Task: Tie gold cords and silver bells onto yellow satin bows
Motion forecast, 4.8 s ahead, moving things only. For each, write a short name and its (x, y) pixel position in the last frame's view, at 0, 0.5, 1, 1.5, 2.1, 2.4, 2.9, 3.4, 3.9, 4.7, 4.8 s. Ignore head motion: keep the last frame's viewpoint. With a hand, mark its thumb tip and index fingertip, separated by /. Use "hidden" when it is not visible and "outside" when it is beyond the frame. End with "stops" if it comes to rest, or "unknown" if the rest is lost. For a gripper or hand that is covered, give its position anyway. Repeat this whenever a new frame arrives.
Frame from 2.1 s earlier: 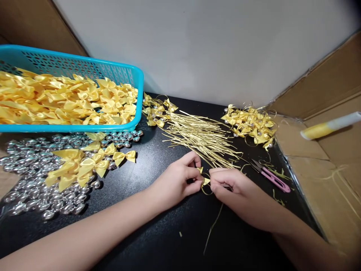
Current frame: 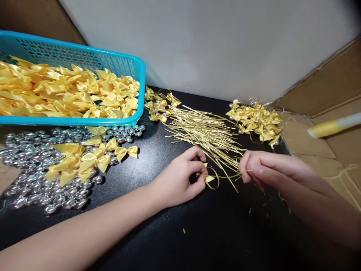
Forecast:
needle with yellow thread: (231, 178) (237, 185) (233, 195) (236, 203) (234, 174) (228, 173) hidden hidden hidden (249, 165) (249, 165)
right hand: (250, 163)/(254, 187) (242, 175)/(286, 192) (248, 199)/(305, 241) (249, 220)/outside (243, 163)/(245, 165) (227, 180)/(229, 184) (220, 188)/(223, 190) (216, 177)/(214, 183) (215, 175)/(213, 184) (217, 180)/(223, 196) (216, 180)/(221, 196)

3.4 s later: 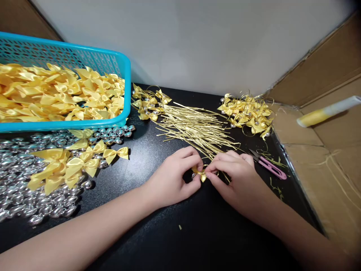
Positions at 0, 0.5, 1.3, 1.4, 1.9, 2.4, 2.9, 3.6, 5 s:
needle with yellow thread: hidden hidden (241, 158) (241, 158) (241, 158) (241, 158) (241, 157) (242, 157) (204, 193)
right hand: (210, 172)/(208, 179) (209, 170)/(207, 180) (211, 175)/(216, 191) (210, 175)/(215, 190) (210, 173)/(211, 185) (210, 177)/(217, 192) (206, 175)/(230, 188) (211, 173)/(232, 186) (217, 221)/(220, 222)

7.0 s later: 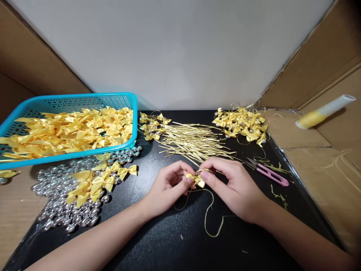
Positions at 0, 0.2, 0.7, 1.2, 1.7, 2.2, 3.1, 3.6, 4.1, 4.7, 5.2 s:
yellow satin bow with bell and gold loop: (196, 179) (195, 174) (194, 173) (195, 172) (194, 170) (193, 171) (199, 175) stops
pink thread snips: (270, 174) (270, 174) (270, 174) (270, 174) (270, 174) (270, 174) (264, 172) (212, 199) (214, 181) stops
left hand: (195, 178)/(194, 179) (193, 176)/(191, 178) (190, 178)/(189, 181) (189, 175)/(191, 177) (188, 173)/(188, 178) (189, 176)/(192, 167) (196, 175)/(190, 174) (196, 175)/(191, 176) (196, 171)/(189, 172) (196, 174)/(192, 176) (195, 175)/(192, 175)
right hand: (202, 175)/(201, 181) (204, 174)/(203, 175) (201, 176)/(198, 180) (202, 176)/(196, 181) (202, 173)/(198, 177) (203, 175)/(200, 180) (260, 170)/(261, 170) (209, 205)/(207, 200) (212, 182)/(206, 169) (213, 184)/(205, 172) (216, 186)/(206, 174)

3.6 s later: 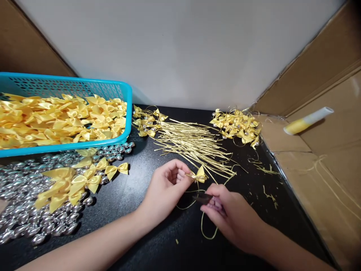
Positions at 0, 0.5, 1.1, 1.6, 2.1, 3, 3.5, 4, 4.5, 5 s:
yellow satin bow with bell and gold loop: (197, 177) (196, 172) (197, 173) (197, 174) (179, 142) hidden hidden hidden hidden hidden
pink thread snips: (210, 201) (212, 182) (212, 182) (212, 182) (228, 163) stops
left hand: (195, 176)/(189, 176) (195, 171)/(188, 172) (194, 174)/(190, 176) (194, 175)/(190, 176) (173, 151)/(169, 151) unknown
right hand: (206, 207)/(205, 202) (210, 183)/(203, 169) (210, 185)/(202, 173) (213, 187)/(204, 174) (223, 163)/(219, 158) unknown

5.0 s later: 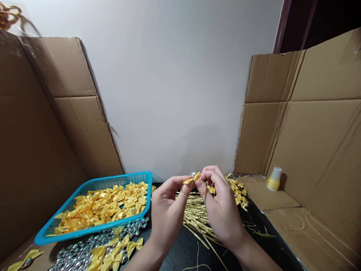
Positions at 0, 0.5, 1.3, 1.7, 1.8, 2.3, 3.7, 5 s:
yellow satin bow with bell and gold loop: (193, 179) (193, 180) (197, 185) (212, 183) (216, 183) hidden hidden hidden
left hand: (192, 182)/(193, 180) (190, 178)/(192, 181) (192, 178)/(191, 181) (189, 175)/(190, 172) (186, 173)/(186, 170) (134, 160)/(134, 159) (234, 206)/(233, 198) (123, 218)/(123, 215)
right hand: (199, 179)/(198, 186) (204, 176)/(202, 182) (198, 176)/(199, 183) (208, 172)/(210, 176) (216, 172)/(218, 175) (251, 156)/(250, 154) (233, 174)/(233, 171) (223, 192)/(222, 185)

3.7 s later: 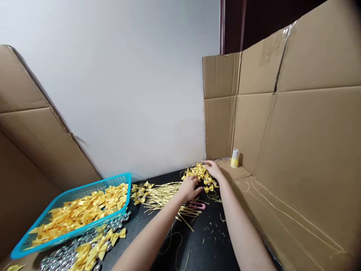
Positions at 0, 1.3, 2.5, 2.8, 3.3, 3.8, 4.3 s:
yellow satin bow with bell and gold loop: hidden hidden (191, 173) (187, 171) (186, 169) (184, 165) (185, 169)
left hand: (202, 187)/(202, 181) (101, 217)/(103, 216) (207, 196)/(204, 182) (203, 198)/(202, 187) (123, 209)/(126, 209) (106, 215)/(109, 215) (104, 218)/(106, 219)
right hand: (204, 161)/(205, 159) (195, 178)/(195, 173) (188, 167)/(188, 165) (180, 160)/(181, 158) stops

